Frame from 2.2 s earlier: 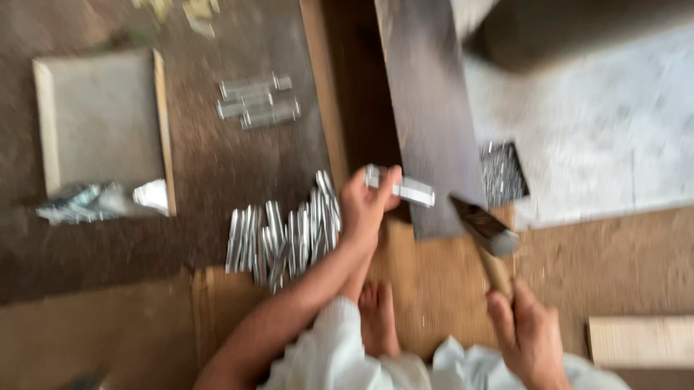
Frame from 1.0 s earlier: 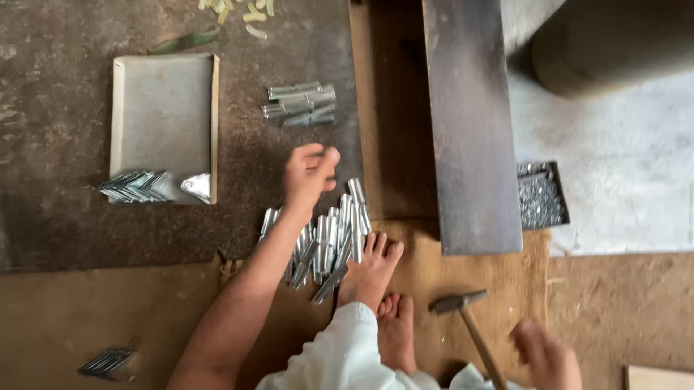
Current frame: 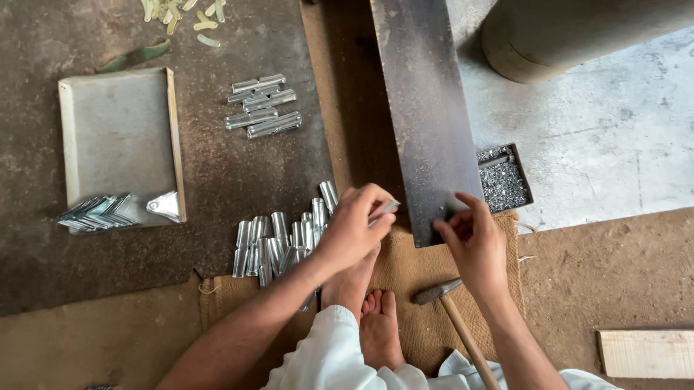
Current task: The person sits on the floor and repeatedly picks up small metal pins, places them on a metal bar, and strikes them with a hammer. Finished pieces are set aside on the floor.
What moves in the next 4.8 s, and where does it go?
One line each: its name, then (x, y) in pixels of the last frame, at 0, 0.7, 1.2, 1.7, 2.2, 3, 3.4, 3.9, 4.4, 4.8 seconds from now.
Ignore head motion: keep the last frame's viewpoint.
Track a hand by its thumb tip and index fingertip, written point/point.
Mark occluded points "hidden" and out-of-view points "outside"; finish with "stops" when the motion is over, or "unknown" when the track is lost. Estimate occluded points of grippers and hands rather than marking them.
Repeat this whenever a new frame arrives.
wooden-handled hammer: (455, 320) (484, 267) (497, 273) (482, 249) (538, 284) (461, 319) (461, 319) (461, 319) (481, 283) (477, 242)
shiny metal hinge piece: (378, 214) (419, 207) (421, 208) (423, 205) (421, 211) (391, 218) (387, 209) (399, 194) stops
left hand: (392, 215)/(389, 203) (428, 219)/(423, 208) (426, 217)/(424, 213) (428, 218)/(430, 213) (426, 219)/(429, 218) (392, 204)/(390, 205) (382, 196)/(378, 199) (390, 180)/(386, 187) (398, 182)/(392, 189) (401, 183)/(393, 191)
right hand: (442, 230)/(457, 211) (486, 317)/(483, 326) (491, 306)/(493, 316) (495, 301)/(498, 300) (511, 319)/(524, 321) (487, 316)/(480, 318) (461, 261)/(458, 251) (438, 264)/(464, 240) (482, 322)/(479, 328) (486, 279)/(485, 290)

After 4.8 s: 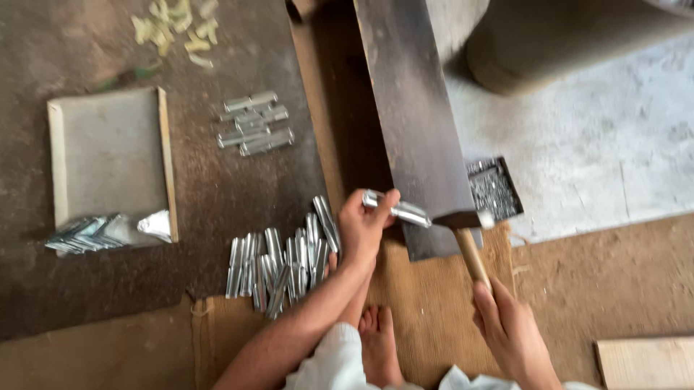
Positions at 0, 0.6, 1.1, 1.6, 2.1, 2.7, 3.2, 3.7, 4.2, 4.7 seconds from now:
wooden-handled hammer: (471, 253) (510, 270) (478, 326) (455, 325) (455, 325) (481, 318) (474, 253) (469, 255) (455, 335) (455, 335)
shiny metal hinge piece: (397, 209) (406, 210) (336, 166) (268, 139) stops
shiny metal hinge piece: (326, 222) (326, 222) (326, 222) (327, 224) (346, 223) (418, 220) (418, 221) (418, 219) (384, 226) (369, 203)
left hand: (394, 197)/(386, 205) (403, 198)/(393, 209) (324, 159)/(329, 177) (326, 236)/(334, 231) (348, 233)/(355, 220) (420, 234)/(421, 221) (417, 230)/(418, 224) (418, 231)/(422, 224) (389, 216)/(388, 216) (355, 190)/(362, 198)
right hand: (481, 290)/(481, 301) (506, 307)/(511, 312) (484, 346)/(492, 359) (457, 288)/(453, 280) (432, 226)/(448, 216) (480, 350)/(475, 351) (482, 295)/(488, 305) (476, 285)/(486, 293) (479, 313)/(470, 304) (425, 222)/(427, 213)

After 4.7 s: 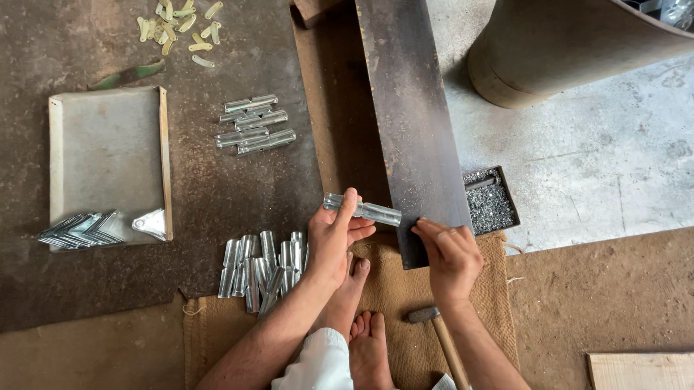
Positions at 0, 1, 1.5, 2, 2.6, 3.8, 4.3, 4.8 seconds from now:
wooden-handled hammer: (446, 343) (472, 299) (488, 276) (478, 291) (442, 331) (464, 340) (466, 259) (534, 330)
shiny metal hinge piece: (363, 210) (392, 217) (394, 219) (383, 203) (270, 162) stops
shiny metal hinge piece: hidden hidden hidden hidden (293, 309) (412, 228) stops
left hand: (351, 196)/(358, 204) (387, 206)/(385, 211) (394, 206)/(390, 213) (371, 187)/(369, 201) (311, 301)/(297, 295) (417, 241)/(414, 231) (411, 241)/(414, 234) (413, 244)/(415, 229)
right hand: (419, 230)/(422, 222) (478, 342)/(473, 344) (478, 310)/(494, 318) (472, 311)/(479, 306) (442, 330)/(442, 328) (463, 369)/(467, 376) (473, 302)/(479, 315) (474, 303)/(478, 310)

